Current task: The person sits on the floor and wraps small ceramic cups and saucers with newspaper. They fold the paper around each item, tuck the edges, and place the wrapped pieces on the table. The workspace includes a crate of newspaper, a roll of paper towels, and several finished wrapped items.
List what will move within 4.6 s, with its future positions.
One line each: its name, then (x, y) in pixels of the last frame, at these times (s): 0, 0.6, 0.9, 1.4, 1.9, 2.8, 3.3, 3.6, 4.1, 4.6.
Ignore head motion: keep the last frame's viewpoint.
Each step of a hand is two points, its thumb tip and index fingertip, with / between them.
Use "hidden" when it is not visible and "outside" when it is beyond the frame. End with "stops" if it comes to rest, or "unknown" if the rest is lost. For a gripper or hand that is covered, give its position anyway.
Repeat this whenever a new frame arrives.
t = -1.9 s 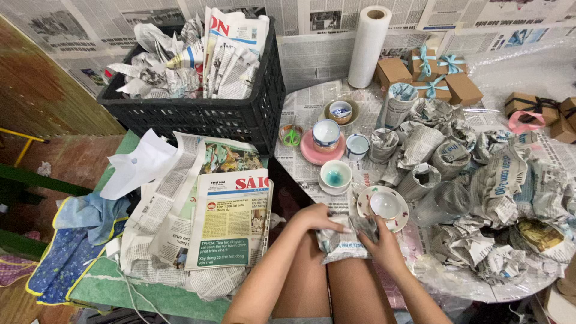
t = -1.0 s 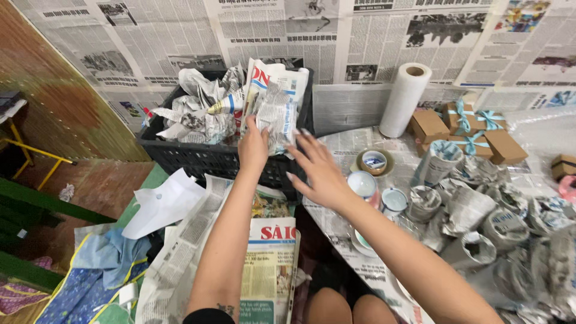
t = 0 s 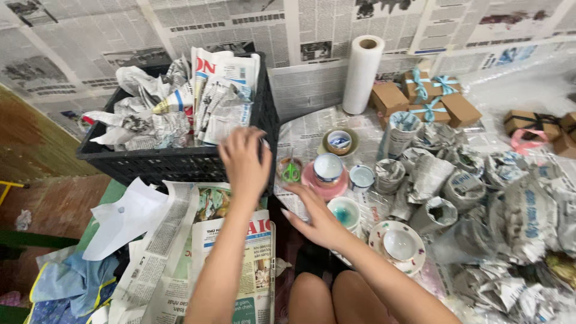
newspaper sheet with red and blue headlines: (389, 176) (389, 176) (388, 177) (405, 194) (393, 276) (383, 312) (397, 293) stops
left hand: (267, 146)/(260, 135) (391, 194)/(396, 179) (391, 188)/(394, 182) (390, 214)/(397, 206) (393, 294)/(378, 267) (354, 308)/(352, 283) (394, 317)/(375, 275) (398, 318)/(369, 277) (392, 313)/(382, 305) (366, 289)/(372, 290)
right hand: (286, 216)/(285, 186) (412, 230)/(406, 212) (410, 221)/(399, 210) (429, 223)/(408, 218) (415, 280)/(409, 257) outside/(409, 292) outside/(427, 290) (418, 308)/(420, 273) (412, 308)/(415, 277) (427, 302)/(406, 279)

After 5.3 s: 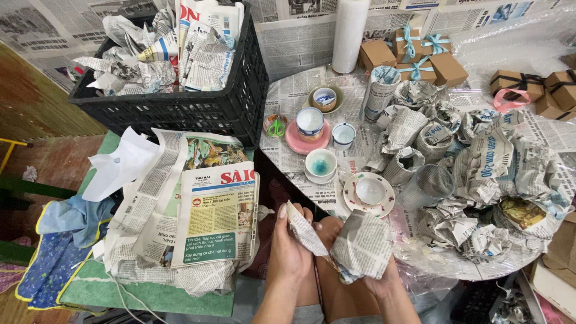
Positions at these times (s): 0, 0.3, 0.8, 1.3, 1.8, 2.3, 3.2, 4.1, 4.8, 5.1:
newspaper sheet with red and blue headlines: (360, 245) (374, 239) (350, 239) (340, 248) (331, 248) (330, 246) (333, 241) (284, 231) (269, 214) (273, 217)
small clear drinking glass: hidden hidden hidden hidden hidden hidden hidden (362, 250) (359, 148) (356, 149)
left hand: (283, 209)/(297, 212) (270, 215)/(274, 205) (342, 267)/(315, 207) (325, 216)/(334, 209) (337, 224)/(330, 215) (316, 216)/(322, 220) (302, 222)/(315, 222) (235, 197)/(246, 191) (228, 209)/(234, 201) (235, 205)/(243, 198)
right hand: (382, 235)/(361, 227) (389, 229)/(367, 220) (353, 243)/(370, 220) (351, 239)/(357, 220) (345, 252)/(351, 221) (347, 252)/(357, 219) (356, 251)/(358, 225) (383, 247)/(354, 226) (348, 162)/(368, 139) (346, 164)/(368, 142)

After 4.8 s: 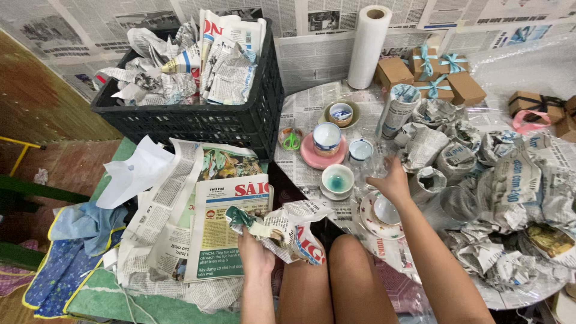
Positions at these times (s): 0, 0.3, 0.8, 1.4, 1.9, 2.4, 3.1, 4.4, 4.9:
newspaper sheet with red and blue headlines: (286, 230) (291, 233) (322, 243) (336, 249) (351, 261) (372, 265) (377, 259) (363, 251) (357, 279)
small clear drinking glass: (379, 166) (375, 166) (373, 178) stops
left hand: (245, 223)/(251, 214) (252, 219)/(260, 212) (273, 223)/(287, 217) (315, 244)/(298, 220) (322, 254)/(309, 226) (354, 297)/(360, 250) (356, 268)/(346, 239) (326, 234)/(336, 225) (313, 241)/(330, 229)
right hand: (367, 179)/(388, 156) (364, 181)/(387, 159) (371, 242)/(358, 228) (386, 255)/(381, 242) (395, 246)/(384, 249) (398, 251)/(387, 250) (385, 250)/(383, 237) (371, 256)/(369, 247) (371, 279)/(365, 278)

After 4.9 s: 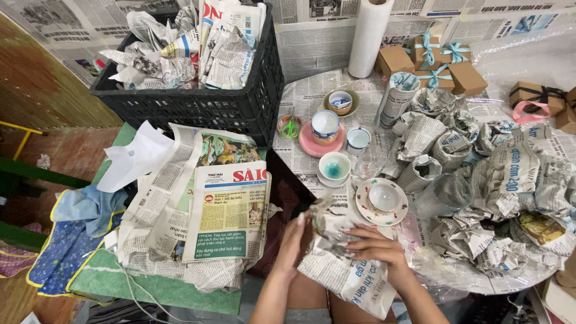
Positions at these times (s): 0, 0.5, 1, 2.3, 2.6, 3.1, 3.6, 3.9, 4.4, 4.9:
newspaper sheet with red and blue headlines: (347, 259) (346, 267) (332, 256) (323, 245) (323, 252) (322, 253) (324, 234) (323, 234) (325, 225) (327, 220)
left hand: (304, 222)/(322, 212) (334, 243)/(329, 210) (324, 228)/(323, 210) (312, 213)/(314, 203) (314, 220)/(315, 207) (298, 298)/(306, 266) (299, 240)/(293, 229) (297, 227)/(289, 228) (292, 217)/(290, 215) (294, 211)/(293, 211)
right hand: (360, 260)/(355, 259) (361, 267)/(352, 253) (345, 310)/(346, 282) (332, 303)/(329, 289) (344, 263)/(341, 252) (342, 253)/(340, 245) (348, 266)/(349, 238) (343, 233)/(354, 241) (352, 224)/(352, 219) (358, 209)/(352, 206)

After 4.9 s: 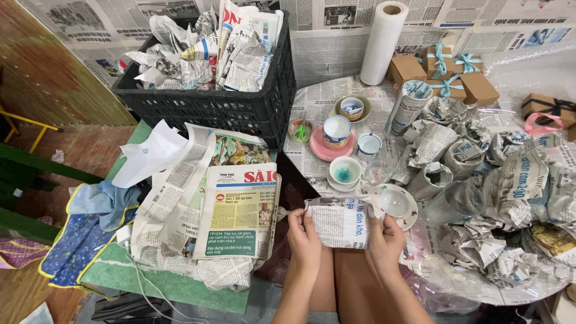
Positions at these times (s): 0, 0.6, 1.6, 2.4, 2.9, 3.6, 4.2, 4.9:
newspaper sheet with red and blue headlines: (340, 223) (307, 192) (243, 63) (251, 62) stops
crumpled newspaper sheet with blue headline: (472, 246) (472, 246) (472, 246) (472, 246) (472, 246) (472, 246) (458, 244) (402, 249)
left hand: (308, 213)/(306, 213) (291, 193)/(289, 186) (263, 89)/(256, 89) (318, 130)/(317, 116) (432, 200)/(433, 182) (454, 248)/(446, 242) (462, 261)/(448, 229) (368, 233)/(397, 236)
right hand: (372, 213)/(366, 210) (341, 173)/(361, 159) (255, 70)/(256, 62) (322, 157)/(323, 139) (495, 229)/(502, 221) (468, 252)/(481, 244) (448, 276)/(465, 270) (464, 261)/(440, 253)

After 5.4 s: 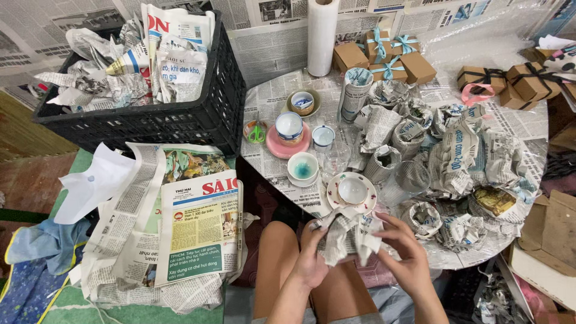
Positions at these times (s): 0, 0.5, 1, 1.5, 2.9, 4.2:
crumpled newspaper sheet with blue headline: (348, 235) (346, 248) (336, 259) (328, 247) (283, 229) (330, 261)
small blue-green ceramic saucer: hidden (339, 239) (335, 230) (349, 217) (351, 190) (351, 190)
left hand: (322, 230)/(335, 219) (327, 250)/(326, 211) (306, 234)/(329, 228) (295, 231)/(304, 224) (283, 237)/(277, 222) (282, 259)/(288, 252)
right hand: (376, 250)/(376, 232) (370, 255)/(369, 237) (345, 235)/(358, 226) (365, 222)/(365, 221) (354, 194)/(347, 194) (360, 255)/(360, 229)

